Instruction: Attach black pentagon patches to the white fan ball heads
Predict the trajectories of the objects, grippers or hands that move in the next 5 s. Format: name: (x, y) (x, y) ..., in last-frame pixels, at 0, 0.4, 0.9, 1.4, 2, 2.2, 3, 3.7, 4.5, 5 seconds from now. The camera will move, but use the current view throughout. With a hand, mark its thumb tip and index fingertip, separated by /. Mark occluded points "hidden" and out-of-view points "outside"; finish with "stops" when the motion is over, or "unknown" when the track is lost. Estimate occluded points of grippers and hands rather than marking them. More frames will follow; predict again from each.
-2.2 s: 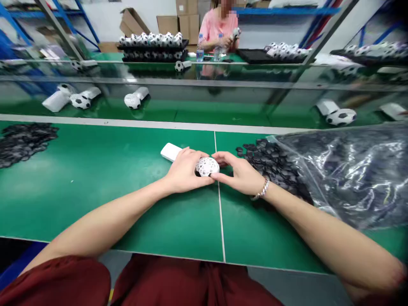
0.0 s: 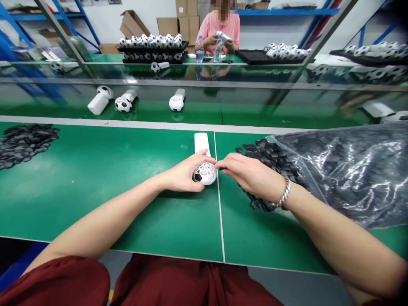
white soccer-ball handheld fan: (204, 163) (204, 163) (204, 163) (205, 160) (206, 162) (205, 162) (210, 164) (210, 164) (209, 165) (170, 102)
black pentagon patch: (218, 168) (215, 175) (212, 176) (212, 176) (210, 179) (209, 178) hidden hidden hidden hidden
black pentagon patch: hidden hidden hidden hidden hidden hidden (219, 166) (215, 173) (210, 175) hidden
left hand: (199, 185)/(218, 164) (211, 189)/(218, 164) (214, 183)/(217, 166) (212, 183)/(217, 168) (216, 189)/(216, 166) (214, 188)/(212, 163) (201, 184)/(213, 163) (203, 183)/(213, 164) (206, 179)/(212, 168) (175, 110)/(169, 100)
right hand: (225, 171)/(214, 169) (220, 174)/(218, 176) (213, 176)/(217, 176) (210, 178)/(217, 176) (239, 173)/(239, 173) (244, 167)/(238, 169) (224, 167)/(217, 168) (216, 174)/(218, 174) (211, 173)/(218, 168) (293, 90)/(297, 88)

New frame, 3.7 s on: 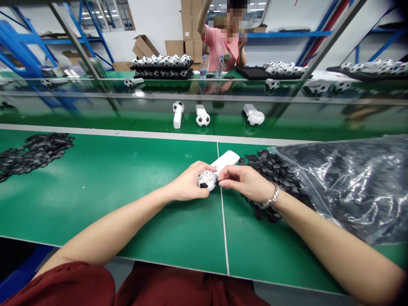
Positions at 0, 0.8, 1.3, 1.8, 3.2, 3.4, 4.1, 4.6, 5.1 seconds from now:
white soccer-ball handheld fan: (214, 173) (213, 174) (176, 115) (185, 119) (217, 121) stops
white soccer-ball handheld fan: (254, 115) (254, 115) (254, 115) (282, 95) (204, 175) (203, 175) (204, 178) stops
left hand: (207, 192)/(216, 173) (210, 188)/(215, 177) (181, 121)/(175, 112) (189, 130)/(179, 113) (203, 188)/(200, 170) (204, 188)/(201, 171) (206, 193)/(203, 170) (206, 193)/(203, 168) (208, 193)/(205, 166)
right hand: (219, 183)/(221, 183) (214, 181)/(221, 177) (292, 105)/(296, 103) (283, 114)/(291, 109) (240, 174)/(238, 176) (240, 172)/(238, 174) (223, 183)/(224, 182) (219, 186)/(217, 185) (214, 184)/(219, 184)

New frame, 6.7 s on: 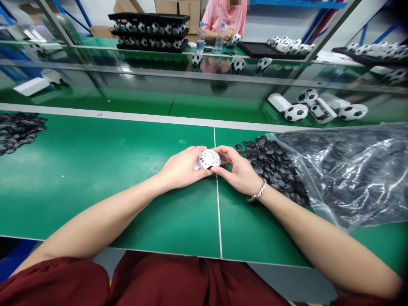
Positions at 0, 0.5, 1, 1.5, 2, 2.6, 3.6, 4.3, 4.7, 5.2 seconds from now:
black pentagon patch: (210, 168) (204, 173) (203, 172) (199, 169) (199, 169) (200, 174) hidden hidden hidden hidden
black pentagon patch: hidden (239, 148) (238, 148) (215, 172) (214, 171) (215, 176) (206, 176) (199, 176) hidden hidden
black pentagon patch: hidden hidden hidden hidden hidden hidden (232, 155) (220, 173) (215, 176) (213, 175)
left hand: (211, 171)/(208, 150) (196, 167)/(213, 153) (192, 163)/(213, 152) (213, 181)/(211, 150) (216, 175)/(211, 153) (216, 180)/(214, 158) (211, 184)/(219, 159) (205, 182)/(222, 164) (214, 182)/(222, 163) (212, 179)/(220, 163)
right hand: (212, 170)/(211, 153) (244, 148)/(242, 149) (241, 151)/(237, 151) (218, 171)/(218, 171) (215, 172)/(216, 159) (228, 148)/(226, 149) (235, 156)/(230, 155) (222, 174)/(219, 174) (217, 175)/(216, 176) (213, 174)/(219, 172)

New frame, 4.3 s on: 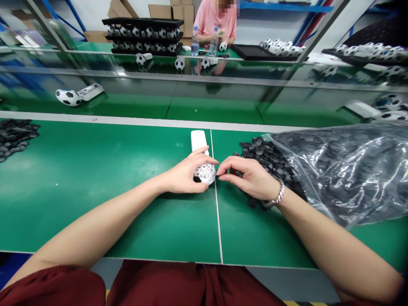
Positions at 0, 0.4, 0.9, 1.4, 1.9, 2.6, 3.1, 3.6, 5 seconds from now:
black pentagon patch: (218, 176) (213, 179) (211, 178) (211, 181) (202, 181) hidden hidden hidden hidden
black pentagon patch: hidden hidden hidden hidden (220, 166) (208, 176) (208, 176) stops
left hand: (203, 185)/(220, 166) (212, 185)/(220, 166) (211, 182)/(218, 165) (219, 191)/(213, 163) (208, 190)/(209, 160) (212, 184)/(212, 165) (208, 181)/(212, 165) (207, 180)/(212, 168) (202, 187)/(211, 163)
right hand: (220, 176)/(218, 177) (215, 178)/(214, 179) (211, 177)/(217, 174) (236, 155)/(234, 155) (222, 167)/(220, 167) (212, 175)/(209, 176) (210, 176)/(211, 176) (207, 174)/(214, 172) (209, 189)/(209, 184)

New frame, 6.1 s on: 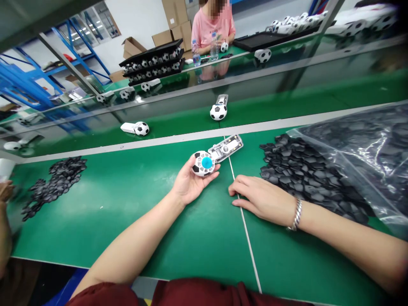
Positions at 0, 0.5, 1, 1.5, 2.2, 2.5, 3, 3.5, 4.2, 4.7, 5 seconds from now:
white soccer-ball handheld fan: (213, 157) (211, 155) (210, 154) (213, 155) (262, 137) (269, 96) (343, 84) stops
left hand: (195, 155)/(207, 154) (188, 153)/(208, 154) (200, 160)/(207, 158) (212, 172)/(209, 161) (217, 151)/(215, 146) (244, 122)/(236, 104) (252, 127)/(249, 118) (263, 149)/(266, 144) (225, 154)/(225, 158) (228, 155)/(230, 158) (230, 158)/(232, 162)
right hand: (234, 201)/(233, 198) (233, 201)/(233, 198) (234, 201)/(233, 198) (234, 201)/(233, 198) (231, 204)/(230, 195) (228, 204)/(228, 193) (227, 204)/(227, 192) (228, 204)/(228, 194) (228, 203)/(228, 194) (228, 201)/(226, 192) (231, 203)/(227, 186)

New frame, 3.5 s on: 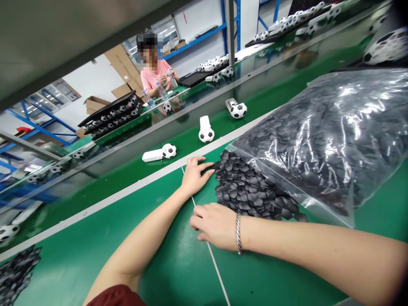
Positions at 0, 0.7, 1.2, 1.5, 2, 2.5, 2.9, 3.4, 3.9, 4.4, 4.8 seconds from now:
black pentagon patch: hidden (174, 192) (179, 189) (181, 189) (183, 190) (186, 190) (187, 191) stops
left hand: (213, 171)/(215, 164) (183, 188)/(185, 191) (186, 188)/(189, 190) (188, 190)/(192, 193) (190, 189)/(191, 191) (189, 191)/(192, 186) (191, 193)/(193, 187) (193, 195)/(192, 190) (195, 197)/(191, 192) (196, 197)/(192, 191) (191, 196)/(193, 191)
right hand: (198, 241)/(196, 229) (197, 241)/(196, 229) (197, 238)/(194, 227) (201, 238)/(194, 220) (207, 231)/(197, 221) (208, 235)/(198, 223) (205, 240)/(198, 222) stops

